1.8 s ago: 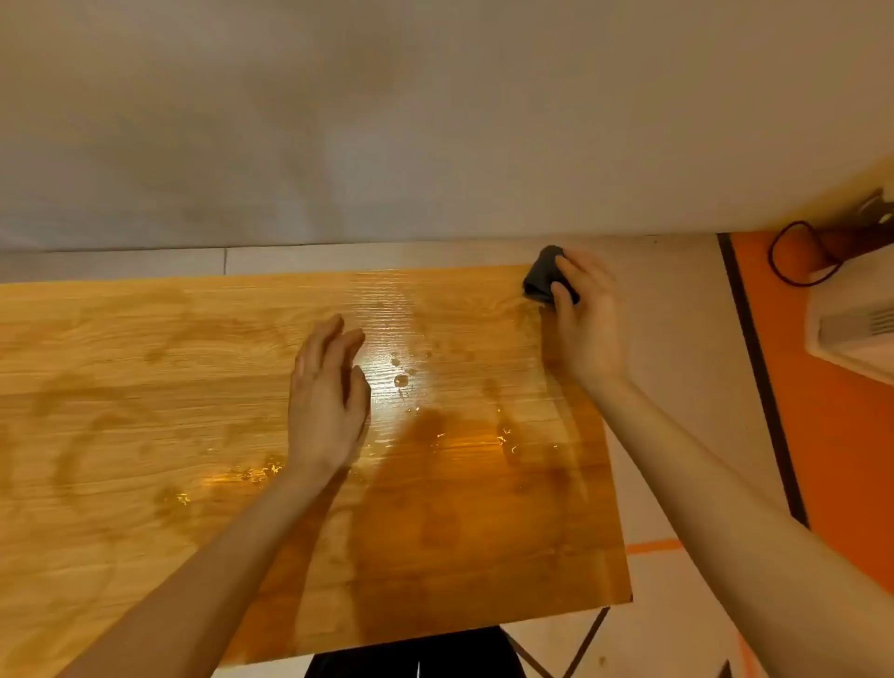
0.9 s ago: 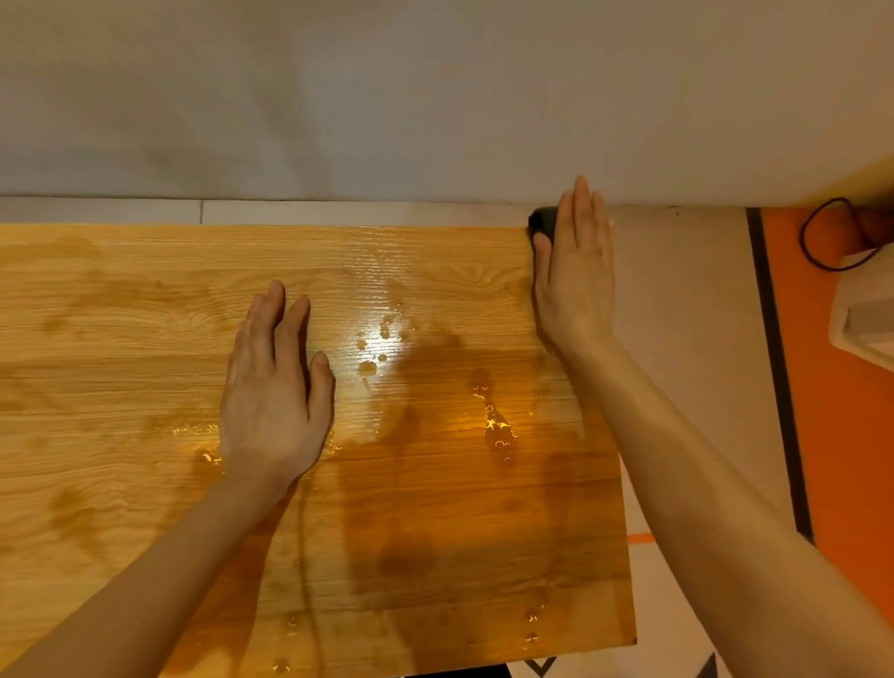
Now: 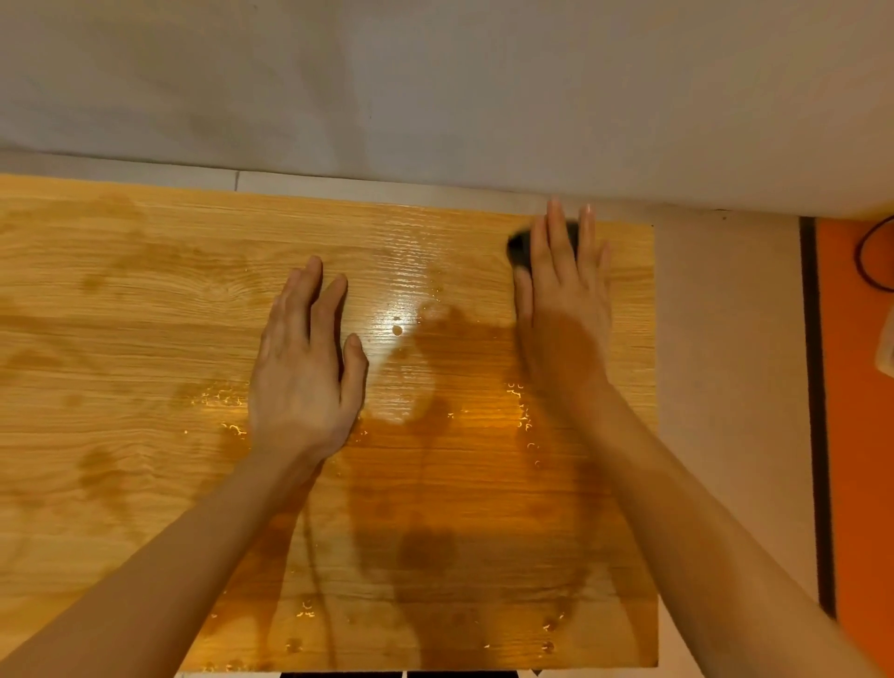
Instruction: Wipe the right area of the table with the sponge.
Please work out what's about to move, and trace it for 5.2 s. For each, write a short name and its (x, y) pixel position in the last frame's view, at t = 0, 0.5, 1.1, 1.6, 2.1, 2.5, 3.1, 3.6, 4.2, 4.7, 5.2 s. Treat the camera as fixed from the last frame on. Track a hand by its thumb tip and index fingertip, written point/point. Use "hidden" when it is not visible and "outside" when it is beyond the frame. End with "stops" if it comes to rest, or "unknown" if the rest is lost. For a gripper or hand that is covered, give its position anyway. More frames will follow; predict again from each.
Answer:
dark gray sponge: (543, 252) (502, 213) (588, 268) (616, 347) (608, 395) (629, 430) (478, 475) (465, 486) (514, 499) (567, 503) (620, 497)
left hand: (348, 330)/(329, 277) (347, 328)/(326, 274) (347, 331)/(328, 280) (347, 330)/(329, 279) (348, 332)/(327, 279) (350, 333)/(328, 279) (363, 332)/(330, 278) (363, 334)/(333, 280) (368, 464)/(352, 404) stops
right hand: (525, 266)/(546, 214) (492, 241)/(493, 178) (567, 276)/(603, 232) (599, 356)/(639, 318) (587, 405)/(636, 369) (607, 440)/(640, 397) (457, 502)/(467, 450) (453, 515)/(455, 463) (499, 528)/(517, 473) (549, 523)/(571, 471) (598, 508)/(626, 459)

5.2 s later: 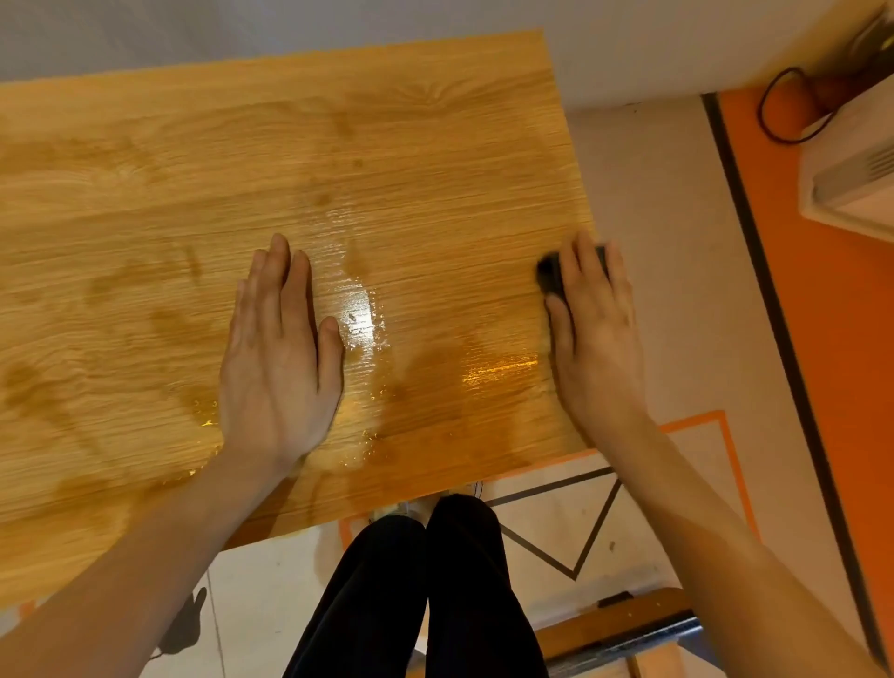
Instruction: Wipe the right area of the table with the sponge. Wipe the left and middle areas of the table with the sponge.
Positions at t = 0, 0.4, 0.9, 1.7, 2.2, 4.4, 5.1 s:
dark gray sponge: (573, 278) (551, 343) (583, 369) (481, 440) (620, 377) (641, 437) (662, 405)
left hand: (320, 312)/(285, 251) (323, 314)/(287, 256) (322, 318)/(285, 254) (343, 413)/(314, 351) (342, 413)/(315, 351) (354, 430)/(333, 356) (536, 251)/(508, 187)
right hand: (555, 295)/(569, 243) (529, 369)/(559, 315) (555, 392)/(588, 339) (471, 481)/(460, 421) (612, 396)/(628, 346) (616, 439)/(679, 438) (671, 412)/(658, 372)

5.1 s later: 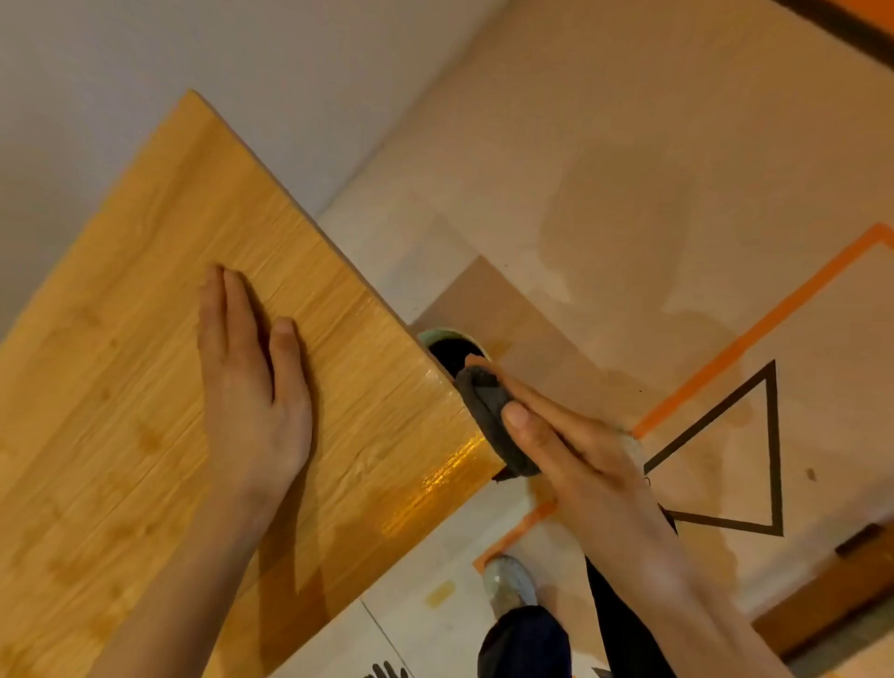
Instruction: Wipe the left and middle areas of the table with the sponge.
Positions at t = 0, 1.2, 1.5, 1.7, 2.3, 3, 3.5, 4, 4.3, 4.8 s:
dark gray sponge: (494, 418) (402, 324) (270, 176) (343, 259) (284, 180) (166, 112) (129, 166) (134, 140) (153, 125) (54, 261)
left hand: (273, 319)/(219, 273) (276, 324)/(233, 278) (277, 312)/(232, 268) (282, 326)/(236, 279) (124, 303)/(82, 272) (105, 305)/(62, 279) (108, 301)/(62, 276) (100, 304)/(56, 277) (3, 388)/outside (8, 405)/outside
right hand: (508, 422)/(475, 373) (388, 346)/(399, 301) (270, 181)/(282, 133) (327, 258)/(336, 213) (269, 180)/(258, 154) (136, 103)/(160, 115) (91, 163)/(136, 173) (105, 143)/(115, 144) (127, 127)/(156, 145) (22, 266)/(52, 268)

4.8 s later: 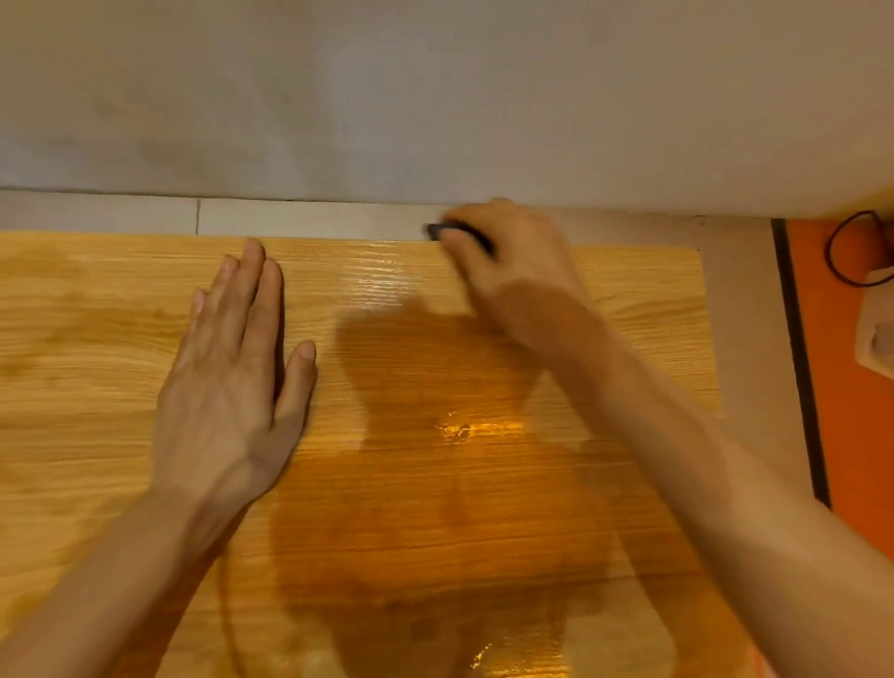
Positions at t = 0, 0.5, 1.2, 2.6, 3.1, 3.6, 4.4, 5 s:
dark gray sponge: (462, 236) (314, 234) (285, 278) (324, 310) (368, 369) (425, 405) (321, 398) (288, 452)
left hand: (307, 333)/(261, 252) (273, 342)/(229, 259) (173, 385)/(112, 306) (170, 383)/(111, 305) (166, 383)/(108, 300) (165, 386)/(110, 304) (114, 490)/(76, 400) (91, 540)/(51, 449)
right hand: (445, 221)/(436, 223) (300, 216)/(298, 224) (287, 319)/(264, 258) (308, 341)/(310, 265) (345, 392)/(354, 326) (398, 427)/(413, 363) (287, 416)/(306, 356) (253, 473)/(274, 406)

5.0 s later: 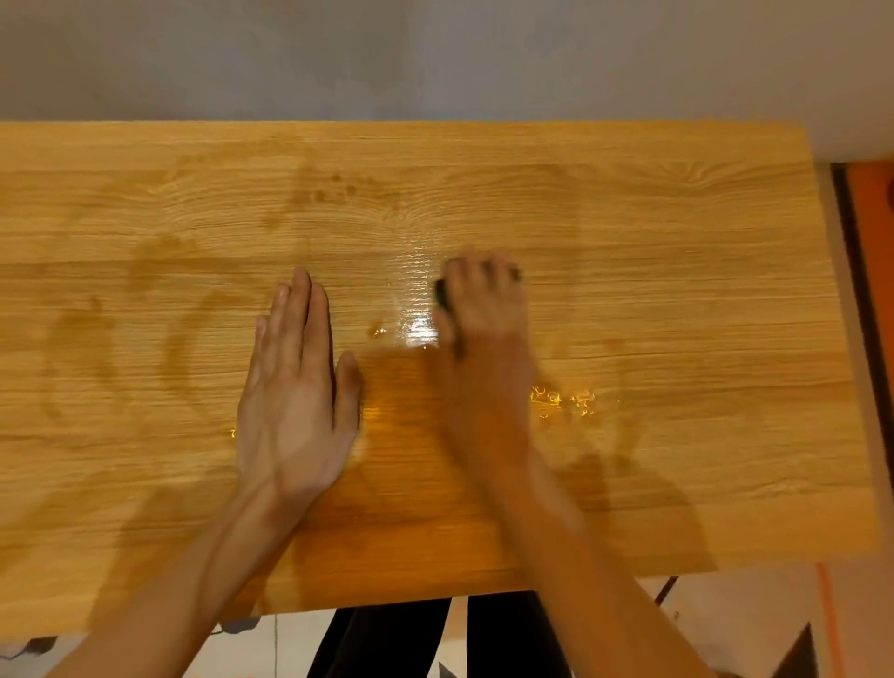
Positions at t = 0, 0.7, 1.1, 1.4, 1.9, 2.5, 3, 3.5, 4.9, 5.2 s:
dark gray sponge: (476, 289) (427, 319) (632, 349) (633, 424) (599, 453) (519, 384) (458, 378) (424, 385) (415, 505) (670, 517)
left hand: (342, 349)/(307, 283) (343, 351)/(309, 287) (341, 358)/(314, 297) (354, 429)/(328, 361) (351, 431)/(328, 365) (351, 431)/(327, 364) (350, 430)/(326, 367) (348, 424)/(324, 362) (350, 505)/(337, 433) (349, 506)/(336, 435)
right hand: (451, 306)/(464, 253) (409, 348)/(402, 289) (618, 353)/(624, 306) (622, 459)/(606, 410) (588, 487)/(566, 441) (507, 401)/(496, 352) (451, 389)/(438, 348) (420, 389)/(407, 350) (393, 533)/(391, 490) (665, 524)/(684, 478)

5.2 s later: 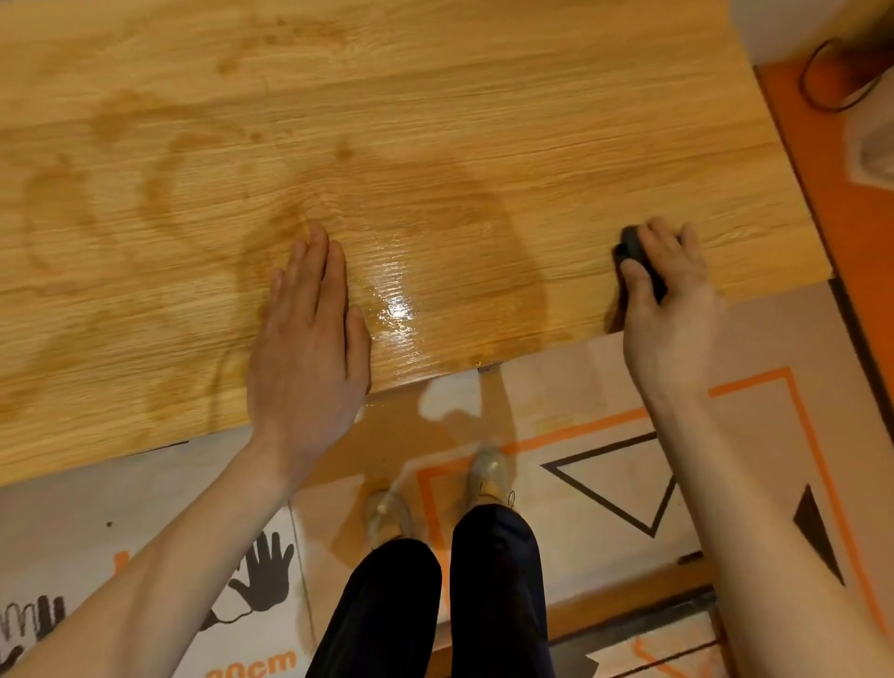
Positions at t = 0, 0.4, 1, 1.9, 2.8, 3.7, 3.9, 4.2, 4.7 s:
dark gray sponge: (643, 261) (477, 298) (516, 308) (493, 342) (502, 343) (450, 363) (282, 390) (296, 397) (371, 292)
left hand: (348, 300)/(324, 240) (348, 299)/(322, 240) (346, 296)/(322, 236) (342, 297)/(322, 238) (223, 333)/(216, 267) (94, 362)/(81, 298) (94, 358)/(81, 294) (97, 362)/(85, 299) (96, 365)/(85, 299)
right hand: (638, 263)/(648, 225) (474, 321)/(466, 281) (519, 326)/(505, 289) (512, 361)/(491, 331) (504, 364)/(502, 323) (451, 383)/(445, 342) (278, 419)/(268, 383) (311, 410)/(291, 371) (364, 286)/(362, 243)

